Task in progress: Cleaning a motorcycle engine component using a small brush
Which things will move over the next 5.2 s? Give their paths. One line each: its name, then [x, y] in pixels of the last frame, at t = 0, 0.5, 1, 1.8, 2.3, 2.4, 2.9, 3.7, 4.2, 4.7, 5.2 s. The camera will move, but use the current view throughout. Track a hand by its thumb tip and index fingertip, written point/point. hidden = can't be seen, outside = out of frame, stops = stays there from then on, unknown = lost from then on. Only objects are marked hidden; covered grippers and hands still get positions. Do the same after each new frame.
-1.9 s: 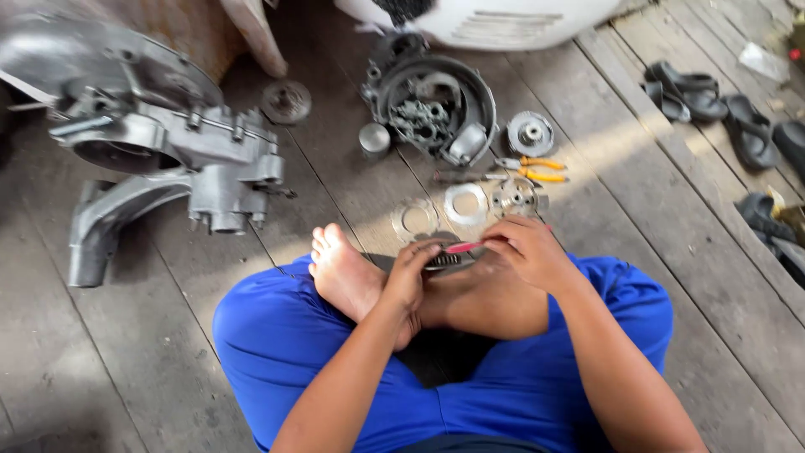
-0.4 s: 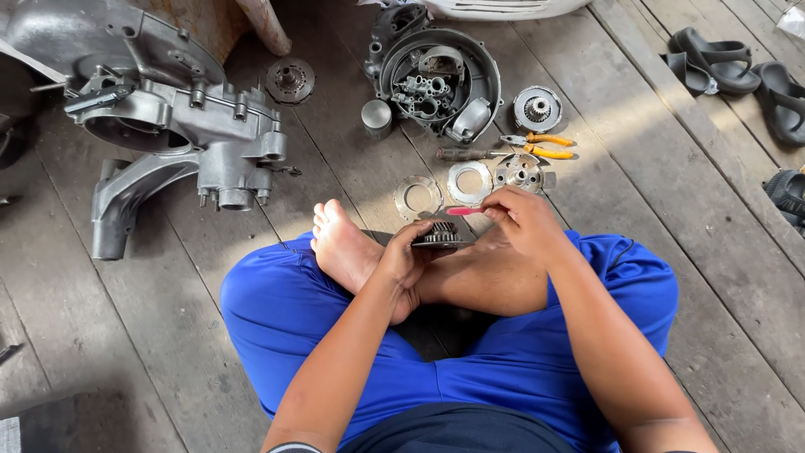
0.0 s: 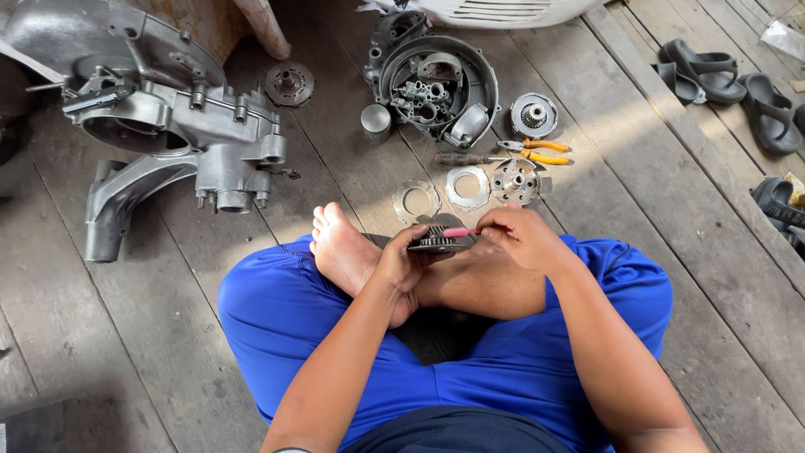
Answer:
pink toothbrush: [472, 232] [476, 232] [473, 221] [465, 217] [464, 227] [463, 218] [469, 236] [476, 234] [484, 214] [479, 221] [475, 224]
right hand: [483, 230]/[478, 230] [489, 230]/[484, 229] [483, 222]/[478, 220] [474, 217]/[468, 217] [469, 227]/[465, 227] [471, 220]/[469, 220] [474, 236]/[469, 236] [484, 234]/[479, 234] [491, 215]/[487, 214] [486, 220]/[483, 220] [482, 224]/[479, 223]

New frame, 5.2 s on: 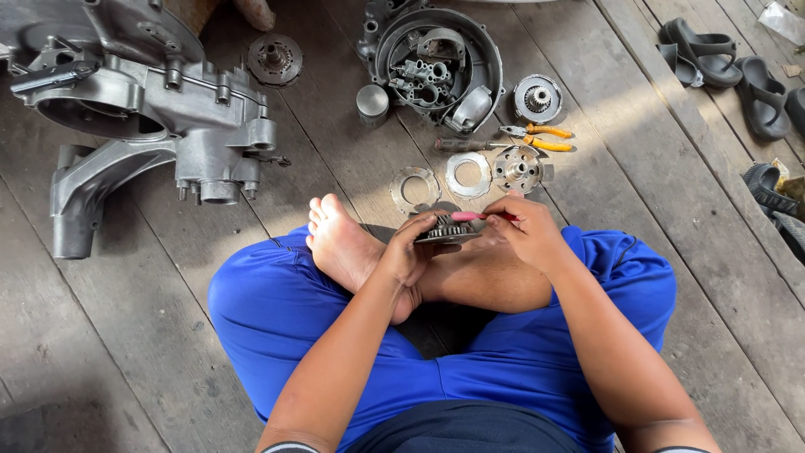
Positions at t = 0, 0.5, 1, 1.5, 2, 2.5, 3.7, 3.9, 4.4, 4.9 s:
pink toothbrush: [479, 216] [481, 214] [474, 220] [481, 207] [485, 224] [490, 199] [481, 213] [488, 219] [478, 214] [491, 210]
right hand: [487, 216]/[484, 215] [486, 213]/[482, 211] [482, 220]/[480, 218] [490, 210]/[485, 209] [496, 223]/[493, 223] [505, 204]/[500, 201] [492, 213]/[489, 211] [502, 219]/[499, 216] [490, 216]/[487, 213] [503, 213]/[500, 211]

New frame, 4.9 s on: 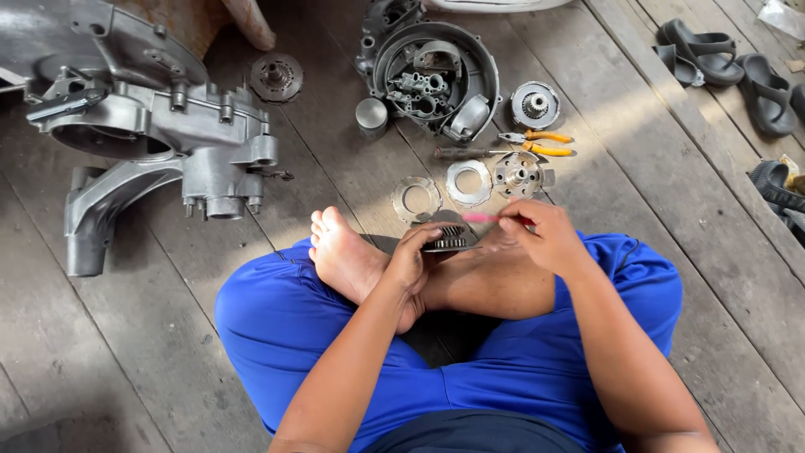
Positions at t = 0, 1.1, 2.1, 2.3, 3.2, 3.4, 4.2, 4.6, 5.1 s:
pink toothbrush: [491, 219] [488, 233] [478, 216] [481, 234] [475, 235] [498, 220] [479, 231] [488, 234] [494, 227]
right hand: [503, 221]/[499, 220] [501, 236]/[500, 233] [490, 224]/[489, 222] [497, 238]/[494, 234] [491, 234]/[486, 232] [507, 222]/[503, 219] [492, 232]/[488, 229] [500, 236]/[496, 232] [506, 230]/[501, 229]

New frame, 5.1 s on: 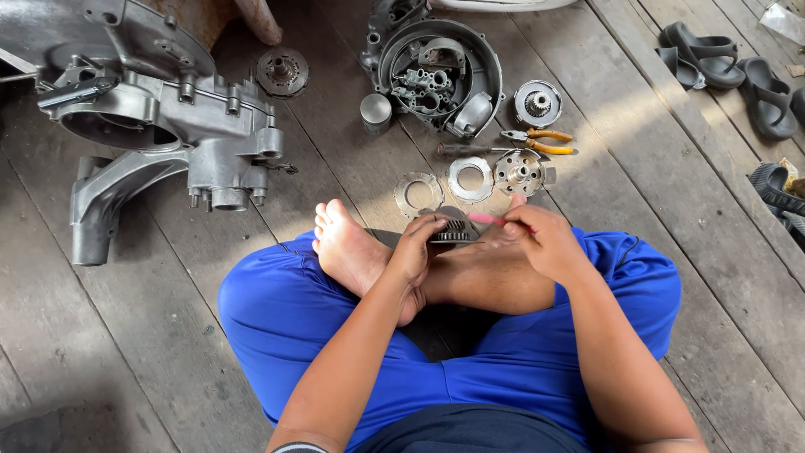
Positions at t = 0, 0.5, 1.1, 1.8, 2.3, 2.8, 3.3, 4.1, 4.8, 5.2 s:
metal clutch gear with disc base: [452, 233] [457, 236] [454, 242] [456, 233] [456, 236] [456, 242] [456, 248] [445, 229] [431, 242] [444, 252]
pink toothbrush: [496, 221] [488, 232] [486, 232] [488, 219] [496, 227] [485, 227] [474, 230] [474, 235] [466, 244] [482, 239]
left hand: [443, 219]/[449, 217] [448, 223]/[454, 218] [450, 226]/[459, 223] [449, 223]/[457, 217] [449, 223]/[456, 222] [450, 227]/[457, 225] [451, 232]/[457, 232] [450, 222]/[451, 198] [432, 244]/[430, 241] [445, 273]/[443, 226]
right hand: [507, 224]/[502, 223] [501, 235]/[497, 235] [500, 235]/[496, 235] [502, 224]/[498, 221] [507, 232]/[503, 231] [502, 229]/[498, 228] [468, 242]/[469, 233] [455, 246]/[470, 246] [479, 244]/[477, 238] [495, 237]/[491, 234]

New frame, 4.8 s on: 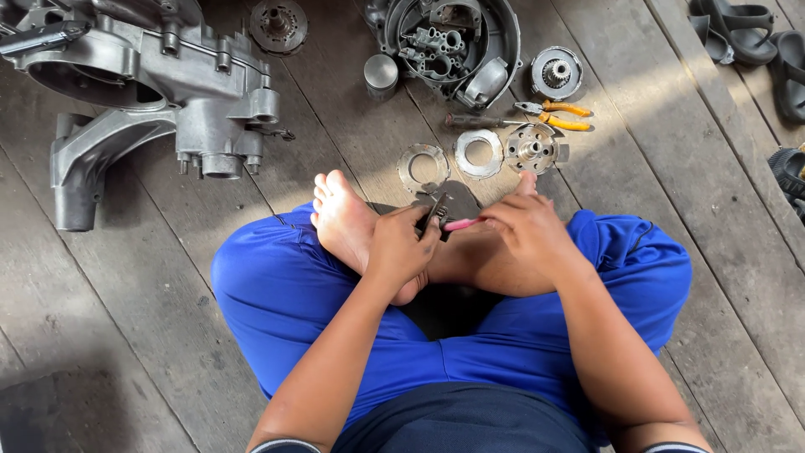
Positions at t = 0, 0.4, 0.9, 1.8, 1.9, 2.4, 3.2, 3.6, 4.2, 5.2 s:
metal clutch gear with disc base: [435, 219] [449, 231] [430, 235] [432, 232] [432, 229] [433, 236] stops
pink toothbrush: [472, 223] [489, 218] [464, 229] [465, 234] [483, 209] [458, 236] [479, 210] [470, 223] [493, 213] [481, 224]
left hand: [436, 222]/[435, 218] [449, 252]/[450, 203] [437, 255]/[423, 190] [455, 272]/[434, 197] [456, 269]/[431, 194] [451, 275]/[442, 200] stops
right hand: [486, 223]/[484, 216] [503, 216]/[498, 213] [476, 225]/[471, 222] [475, 225]/[476, 223] [493, 213]/[496, 201] [472, 229]/[469, 227] [493, 212]/[492, 209] [477, 222]/[479, 223] [481, 226]/[474, 211] [496, 219]/[488, 219]

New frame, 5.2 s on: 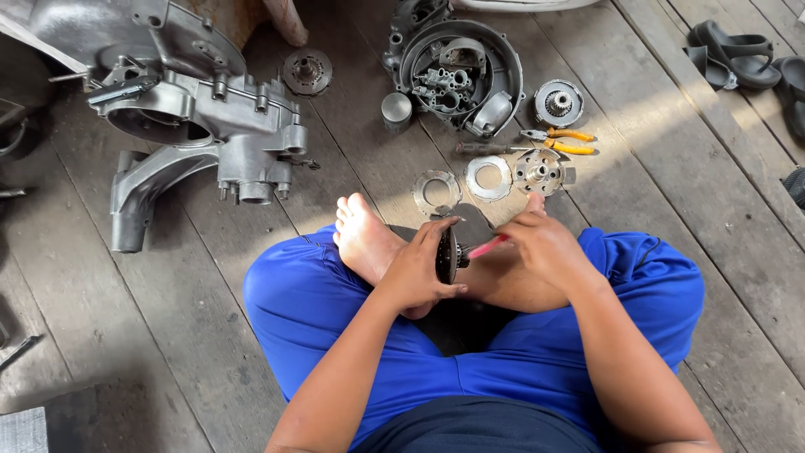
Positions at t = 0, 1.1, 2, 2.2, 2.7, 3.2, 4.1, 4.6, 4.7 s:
metal clutch gear with disc base: [452, 254] [455, 241] [459, 242] [459, 242] [459, 239] [460, 243] [459, 239] [458, 237] [457, 232]
pink toothbrush: [493, 243] [493, 218] [503, 223] [498, 229] [491, 236] [491, 236] [495, 237] [493, 233] [494, 226]
left hand: [466, 292]/[459, 218] [476, 268]/[451, 206] [475, 273]/[460, 208] [477, 272]/[460, 208] [477, 269]/[462, 206] [475, 275]/[468, 209] [485, 276]/[466, 204] [485, 271]/[460, 204] [483, 265]/[456, 201]
right hand: [507, 238]/[500, 238] [516, 228]/[511, 221] [509, 233]/[514, 220] [513, 230]/[506, 224] [508, 241]/[506, 228] [504, 223]/[499, 221] [511, 220]/[506, 217] [506, 215]/[501, 213] [510, 212]/[503, 206]

